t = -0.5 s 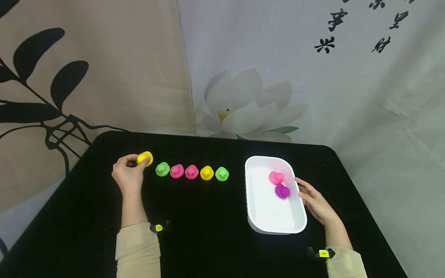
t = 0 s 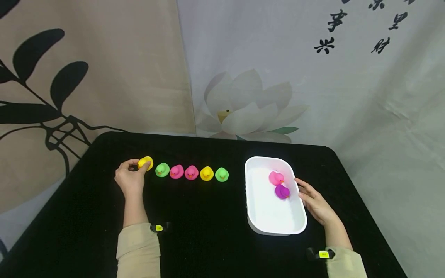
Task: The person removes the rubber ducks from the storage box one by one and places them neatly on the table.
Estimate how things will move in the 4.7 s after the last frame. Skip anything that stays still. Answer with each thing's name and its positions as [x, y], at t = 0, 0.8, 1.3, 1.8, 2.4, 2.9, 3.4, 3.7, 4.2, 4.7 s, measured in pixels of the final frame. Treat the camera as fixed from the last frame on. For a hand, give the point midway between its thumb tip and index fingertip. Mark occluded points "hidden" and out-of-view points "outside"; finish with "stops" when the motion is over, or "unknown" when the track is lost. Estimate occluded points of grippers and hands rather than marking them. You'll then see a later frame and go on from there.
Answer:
left hand: [139, 161] [140, 165] [140, 164] [136, 157] [147, 145] [172, 143] [203, 151] [220, 159] [242, 175] [258, 188]

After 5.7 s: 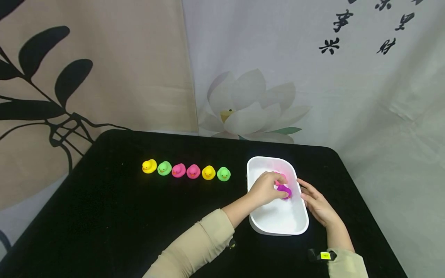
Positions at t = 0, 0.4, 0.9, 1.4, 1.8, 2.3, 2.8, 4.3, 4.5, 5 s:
purple rubber duck: [284, 192] [285, 192] [285, 192] [285, 191] [286, 191] [286, 191] [286, 191] [261, 180] [254, 178] [236, 175]
left hand: [283, 189] [283, 188] [284, 191] [284, 194] [286, 195] [284, 195] [287, 194] [261, 179] [253, 178] [234, 174]

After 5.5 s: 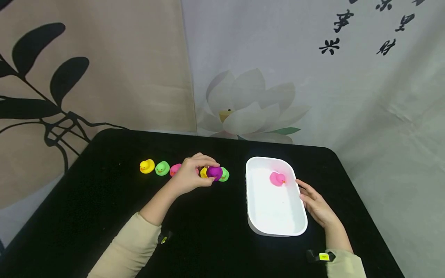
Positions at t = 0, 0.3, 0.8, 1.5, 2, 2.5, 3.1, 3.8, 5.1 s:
purple rubber duck: [215, 173] [203, 171] [185, 170] [158, 164] [143, 160] [134, 158] [132, 159] [133, 163] [134, 164]
left hand: [213, 173] [200, 171] [180, 170] [153, 163] [139, 159] [130, 156] [127, 156] stops

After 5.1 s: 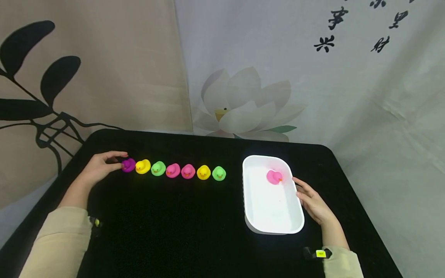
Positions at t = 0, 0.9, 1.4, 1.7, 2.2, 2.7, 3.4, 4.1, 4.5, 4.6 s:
left hand: [122, 158] [137, 148] [161, 150] [179, 153] [210, 163] [241, 176] [264, 180] [273, 176] stops

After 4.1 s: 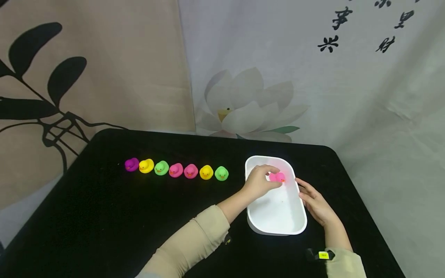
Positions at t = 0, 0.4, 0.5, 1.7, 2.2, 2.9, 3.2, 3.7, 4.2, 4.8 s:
pink rubber duck: [277, 178] [277, 178] [277, 177] [279, 176] [278, 177] [277, 175] [277, 172] [276, 169] [272, 166] [258, 163]
left hand: [276, 177] [277, 176] [277, 175] [279, 177] [278, 178] [276, 174] [277, 172] [276, 169] [273, 164] [259, 161]

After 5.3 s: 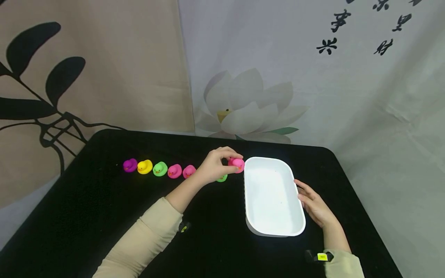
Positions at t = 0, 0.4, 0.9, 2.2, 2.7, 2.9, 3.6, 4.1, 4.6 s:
pink rubber duck: [236, 164] [225, 167] [204, 167] [140, 160] [125, 157] [121, 156] [114, 157] [115, 159] hidden
left hand: [237, 163] [224, 167] [201, 166] [136, 158] [122, 154] [117, 153] [111, 152] [111, 153] unknown

